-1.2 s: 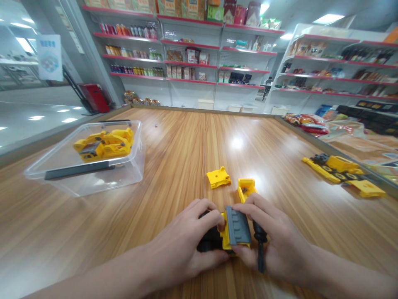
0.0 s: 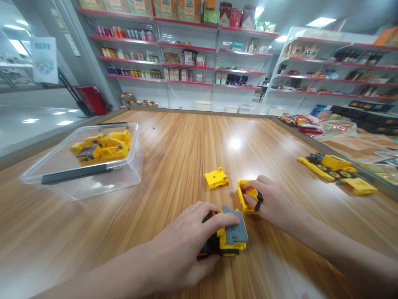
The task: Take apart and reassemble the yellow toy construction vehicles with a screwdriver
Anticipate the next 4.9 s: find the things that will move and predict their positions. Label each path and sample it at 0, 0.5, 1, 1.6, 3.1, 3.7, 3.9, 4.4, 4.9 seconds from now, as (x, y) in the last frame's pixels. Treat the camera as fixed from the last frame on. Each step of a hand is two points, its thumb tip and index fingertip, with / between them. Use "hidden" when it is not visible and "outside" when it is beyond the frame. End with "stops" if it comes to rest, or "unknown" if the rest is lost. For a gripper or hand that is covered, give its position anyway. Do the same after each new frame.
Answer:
yellow toy truck with grey cab roof and black chassis: (224, 235) (222, 235) (217, 213) (215, 237) (218, 232) (219, 231) (220, 231) (210, 219) (209, 219)
black toy screwdriver: (259, 201) (259, 203) (270, 205) (264, 267) (253, 248) (247, 249) (246, 255) (257, 220) (238, 222)
left hand: (214, 258)/(240, 224) (209, 262)/(239, 222) (220, 231)/(217, 192) (215, 212)/(238, 240) (221, 218)/(224, 219) (223, 219)/(224, 219) (225, 220)/(225, 213) (207, 203)/(223, 215) (206, 203)/(221, 214)
right hand: (248, 194)/(244, 190) (248, 195)/(246, 197) (253, 195)/(252, 196) (238, 237)/(240, 248) (233, 232)/(244, 250) (237, 236)/(243, 250) (236, 238)/(242, 256) (256, 231)/(245, 217) (240, 223)/(231, 218)

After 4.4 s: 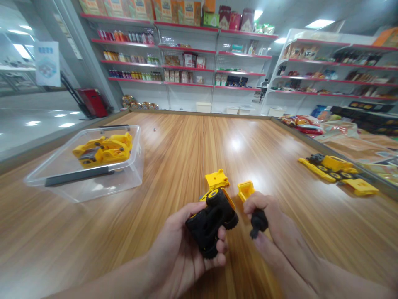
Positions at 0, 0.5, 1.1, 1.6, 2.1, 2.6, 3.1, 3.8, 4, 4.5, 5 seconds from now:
yellow toy truck with grey cab roof and black chassis: (211, 221) (210, 221) (210, 222) (207, 201) (211, 205) (216, 209) (215, 207) (213, 203) (214, 205) (215, 206) (207, 195)
black toy screwdriver: (258, 222) (239, 224) (227, 223) (225, 214) hidden hidden hidden (234, 221) (236, 222) (239, 223) (233, 239)
left hand: (208, 205)/(224, 217) (207, 205)/(222, 216) (208, 204)/(225, 216) (216, 212)/(198, 182) (220, 224)/(202, 180) (225, 236)/(206, 186) (223, 233)/(204, 185) (221, 227)/(199, 183) (223, 231)/(201, 183) (223, 235)/(201, 183) (215, 210)/(196, 176)
right hand: (257, 233)/(245, 219) (240, 225)/(231, 220) (240, 232)/(223, 223) (228, 216)/(227, 212) (229, 220)/(225, 210) (232, 218)/(227, 214) (235, 208)/(228, 210) (235, 213)/(235, 229) (236, 210)/(236, 230) (236, 207)/(236, 235) (228, 230)/(225, 243)

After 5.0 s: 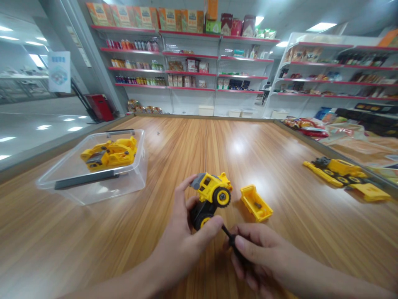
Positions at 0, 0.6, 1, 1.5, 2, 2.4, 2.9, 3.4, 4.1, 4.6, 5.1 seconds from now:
yellow toy truck with grey cab roof and black chassis: (210, 199) (213, 203) (213, 206) (210, 211) (212, 219) (213, 220) (212, 220) (210, 215) (206, 209) (206, 214) (206, 216)
yellow toy dump bed: (256, 203) (256, 203) (256, 203) (254, 202) (252, 207) (248, 202) (241, 199) (251, 193) (259, 189) stops
flat yellow mounting plate: (225, 179) (225, 179) (225, 179) (225, 179) (225, 179) (225, 179) (225, 179) (225, 179) (222, 184) (242, 215) (230, 221)
black toy screwdriver: (236, 245) (242, 223) (283, 189) (262, 201) (275, 200) (273, 209) (268, 205) (269, 196) (233, 175) (227, 187) (233, 201)
left hand: (217, 215)/(199, 180) (216, 229)/(212, 198) (199, 211)/(204, 189) (205, 212)/(204, 199) (208, 225)/(207, 207) (209, 227)/(213, 206) (210, 226)/(213, 205) (207, 220)/(209, 201) (204, 213)/(206, 194) (211, 218)/(209, 192) (209, 221)/(215, 203)
right hand: (231, 236)/(228, 249) (240, 227)/(238, 236) (267, 185)/(281, 199) (249, 213)/(255, 201) (258, 197)/(252, 194) (257, 205)/(257, 214) (259, 201)/(246, 195) (261, 198)/(256, 194) (229, 185)/(222, 180) (223, 202)/(218, 190) (223, 208)/(212, 197)

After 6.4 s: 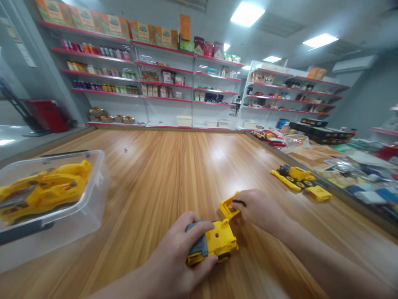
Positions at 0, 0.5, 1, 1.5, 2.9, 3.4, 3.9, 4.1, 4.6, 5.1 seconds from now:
yellow toy truck with grey cab roof and black chassis: (208, 244) (204, 240) (206, 238) (198, 225) (199, 223) (202, 226) (201, 225) stops
yellow toy dump bed: (230, 208) (231, 209) (230, 219) stops
flat yellow mounting plate: (221, 237) (216, 230) (217, 227) (217, 196) hidden hidden hidden hidden hidden hidden
black toy screwdriver: (240, 203) (237, 207) (235, 209) (246, 224) (229, 210) (227, 210) (228, 205) (223, 206) (224, 205) (227, 207)
left hand: (212, 256)/(216, 230) (205, 255)/(208, 220) (201, 259)/(212, 234) (189, 211)/(204, 217) (191, 211)/(212, 219) (194, 212)/(212, 219) (193, 211)/(214, 220) (193, 211)/(214, 221) (192, 210)/(212, 219) (192, 210)/(211, 216)
right hand: (235, 202)/(234, 205) (234, 213)/(235, 215) (235, 213)/(237, 218) (225, 216)/(221, 216) (224, 212)/(219, 204) (230, 216)/(217, 198) (232, 208)/(222, 196) (231, 209)/(221, 199) stops

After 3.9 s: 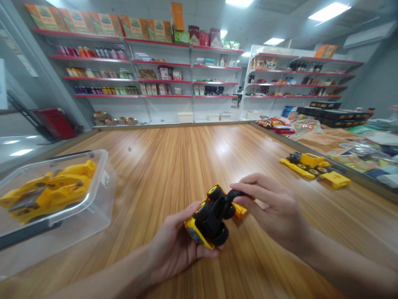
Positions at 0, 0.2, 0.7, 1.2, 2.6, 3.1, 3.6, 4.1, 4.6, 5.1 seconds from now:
yellow toy truck with grey cab roof and black chassis: (209, 218) (209, 218) (208, 218) (208, 217) (208, 217) (207, 217) (204, 212) (200, 210) (206, 213) (207, 220)
yellow toy dump bed: (239, 210) (239, 210) (239, 210) (239, 210) (239, 210) (239, 210) (242, 201) (241, 202) (234, 186) (224, 197)
flat yellow mounting plate: hidden hidden hidden hidden (212, 186) (208, 193) (214, 197) (211, 201) (217, 202) hidden
black toy screwdriver: (236, 196) (231, 198) (233, 196) (235, 198) (238, 204) (243, 205) (258, 192) (262, 205) (263, 202) (254, 228)
left hand: (200, 204)/(222, 213) (200, 205)/(222, 213) (199, 204)/(221, 211) (198, 204)/(219, 209) (201, 206)/(209, 206) (209, 219)/(206, 205) (207, 220)/(201, 198) (199, 220)/(200, 195) (203, 224)/(207, 199) (207, 234)/(217, 203)
right hand: (241, 199)/(230, 188) (241, 201)/(229, 191) (240, 200)/(226, 188) (238, 201)/(226, 190) (234, 208)/(228, 202) (232, 206)/(237, 213) (254, 194)/(245, 189) (250, 208)/(241, 205) (245, 194)/(241, 194) (234, 212)/(225, 207)

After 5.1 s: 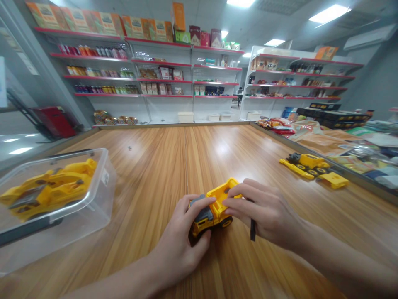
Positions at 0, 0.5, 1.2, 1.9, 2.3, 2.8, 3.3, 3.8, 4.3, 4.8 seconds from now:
yellow toy truck with grey cab roof and black chassis: (207, 218) (208, 223) (206, 222) (202, 231) (205, 244) (202, 227) (200, 228) (200, 229) (201, 226) (202, 223)
yellow toy dump bed: (224, 195) (225, 206) (228, 193) (217, 214) (220, 229) (218, 211) (217, 214) (217, 215) (216, 210) (215, 208)
flat yellow mounting plate: hidden hidden (219, 212) (229, 231) (236, 244) hidden hidden hidden (224, 225) (225, 223)
black toy screwdriver: (253, 227) (256, 199) (253, 207) (263, 209) (254, 210) (254, 209) (252, 212) (252, 213) (253, 207) (254, 203)
left hand: (207, 233)/(217, 202) (204, 236)/(214, 210) (209, 232)/(215, 204) (205, 238)/(216, 223) (206, 253)/(221, 226) (209, 231)/(202, 189) (209, 230)/(212, 202) (211, 233)/(214, 203) (210, 229)/(209, 193) (210, 230)/(203, 187)
right hand: (234, 211)/(224, 206) (239, 209)/(228, 191) (233, 214)/(235, 203) (238, 213)/(226, 206) (235, 215)/(228, 214) (232, 223)/(235, 215) (233, 231)/(231, 221) (233, 230)/(233, 221) (232, 214)/(227, 211) (232, 207)/(228, 208)

